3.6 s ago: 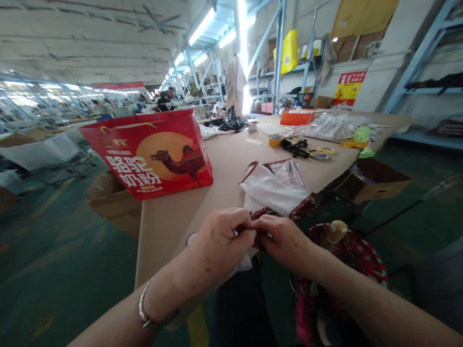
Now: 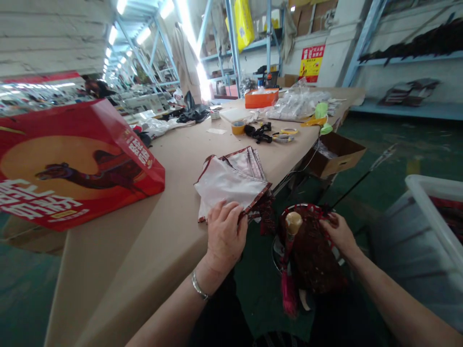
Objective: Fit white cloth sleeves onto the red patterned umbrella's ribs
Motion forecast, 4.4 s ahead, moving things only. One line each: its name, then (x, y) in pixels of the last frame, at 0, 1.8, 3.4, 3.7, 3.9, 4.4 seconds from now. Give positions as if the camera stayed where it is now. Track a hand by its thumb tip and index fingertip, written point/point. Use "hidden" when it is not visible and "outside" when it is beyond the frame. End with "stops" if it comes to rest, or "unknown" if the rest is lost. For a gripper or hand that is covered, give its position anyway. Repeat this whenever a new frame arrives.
red patterned cloth sleeve with white reverse: (317, 253) (311, 261) (311, 261) (311, 261) hidden hidden
red patterned cloth sleeve with white reverse: (228, 188) (293, 231) (317, 179) (352, 203) (314, 248) (313, 271)
left hand: (244, 217)/(246, 210) (283, 220)/(280, 225) (263, 217)/(268, 213) (207, 223)/(208, 218) (213, 218)/(214, 210) (210, 201)/(215, 204)
right hand: (322, 214)/(328, 208) (292, 212)/(290, 219) (324, 192)/(317, 187) (342, 197)/(330, 201) (317, 229)/(320, 232) (248, 212)/(241, 205)

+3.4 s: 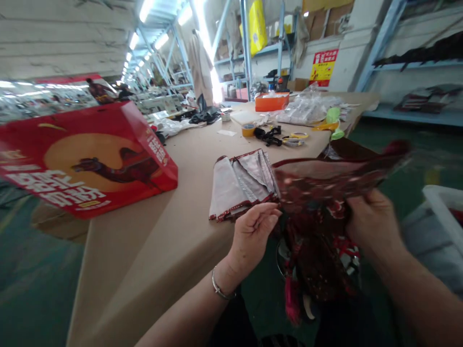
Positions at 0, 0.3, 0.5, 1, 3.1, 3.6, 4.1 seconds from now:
red patterned cloth sleeve with white reverse: (329, 183) (362, 208) (321, 253) (320, 276) (320, 276) hidden hidden
red patterned cloth sleeve with white reverse: (228, 189) (228, 189) (228, 189) (232, 185) (293, 238) (288, 238) (305, 234)
left hand: (274, 218)/(278, 214) (218, 222)/(219, 217) (223, 217)/(225, 210) (222, 201)/(226, 203) (292, 231)/(288, 235) (285, 233)/(291, 239) (302, 247)/(292, 216)
right hand: (335, 196)/(328, 191) (352, 203)/(340, 206) (324, 235)/(328, 238) (260, 212)/(253, 205) (295, 220)/(293, 226) unknown

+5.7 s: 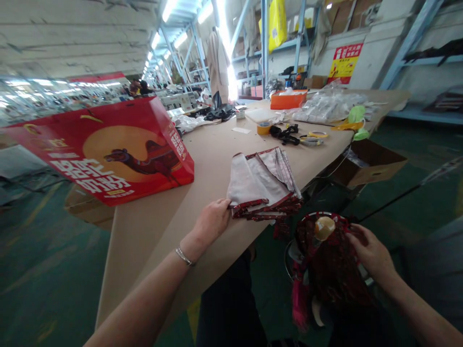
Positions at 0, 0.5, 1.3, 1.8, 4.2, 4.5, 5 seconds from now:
red patterned cloth sleeve with white reverse: (245, 183) (239, 183) (231, 180) (234, 204) (316, 227) (307, 233) (346, 174)
left hand: (228, 210)/(233, 206) (232, 206)/(230, 208) (212, 183)/(212, 180) (249, 233)/(249, 241) (314, 246)/(306, 223) (295, 230)/(296, 230) (286, 200)/(293, 198)

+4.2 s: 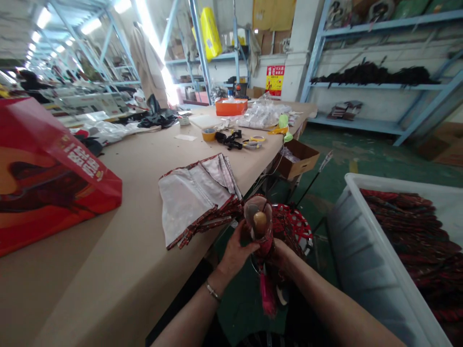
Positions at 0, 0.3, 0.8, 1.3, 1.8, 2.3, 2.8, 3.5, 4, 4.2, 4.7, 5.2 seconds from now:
red patterned cloth sleeve with white reverse: (259, 224) (250, 232) (253, 179) (248, 219) (242, 270) (242, 270) hidden hidden hidden hidden hidden hidden
red patterned cloth sleeve with white reverse: (184, 200) (184, 200) (184, 200) (184, 200) (178, 203) (175, 198) (163, 196) (202, 209) (234, 248) (253, 271) (245, 269) (244, 258)
red patterned cloth sleeve with white reverse: hidden hidden hidden hidden hidden hidden hidden (169, 190) (178, 208) (179, 204) stops
left hand: (257, 243)/(251, 222) (238, 233)/(241, 232) (208, 212)/(217, 207) (175, 246)/(177, 239) (168, 238)/(174, 241) (151, 231)/(153, 235) (132, 220)/(127, 219) (190, 208)/(197, 199) (184, 191)/(182, 185) (210, 239)/(210, 214) (233, 276)/(234, 247) (222, 274)/(229, 274)
right hand: (261, 239)/(259, 244) (270, 240)/(268, 230) (271, 177)/(266, 170) unknown

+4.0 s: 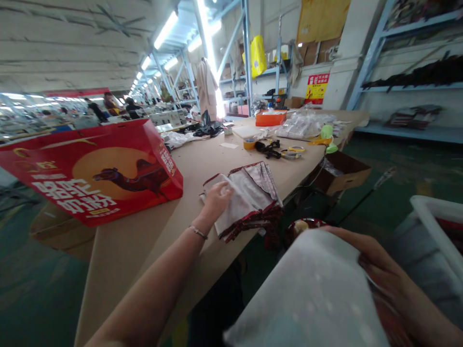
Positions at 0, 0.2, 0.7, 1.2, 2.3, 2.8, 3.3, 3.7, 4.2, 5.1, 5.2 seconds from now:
red patterned cloth sleeve with white reverse: (278, 248) (297, 273) (285, 271) (281, 262) (300, 237) (306, 246) (287, 230) (290, 232) (354, 184) (308, 275) hidden
left hand: (232, 191)/(230, 185) (261, 233)/(261, 212) (272, 275)/(274, 248) (258, 272)/(264, 274) (291, 220)/(290, 225) (289, 240)/(287, 232) (274, 232)/(273, 230) (280, 238)/(276, 239) (226, 240)/(227, 235) (219, 233)/(224, 234) (213, 230)/(217, 232)

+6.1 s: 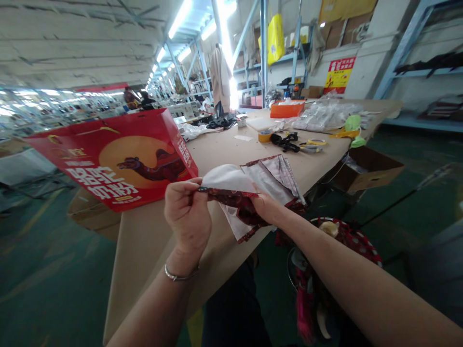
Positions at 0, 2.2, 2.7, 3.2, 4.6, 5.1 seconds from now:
red patterned cloth sleeve with white reverse: (231, 190) (303, 240) hidden hidden (343, 281) hidden
red patterned cloth sleeve with white reverse: hidden (243, 198) (243, 198) (243, 196) (247, 182) (252, 171)
left hand: (208, 189)/(198, 190) (296, 233)/(297, 231) (308, 231)/(308, 215) (258, 220)/(259, 213) (232, 194)/(231, 196) (247, 185)/(243, 177)
right hand: (242, 198)/(234, 191) (323, 244)/(319, 247) unknown

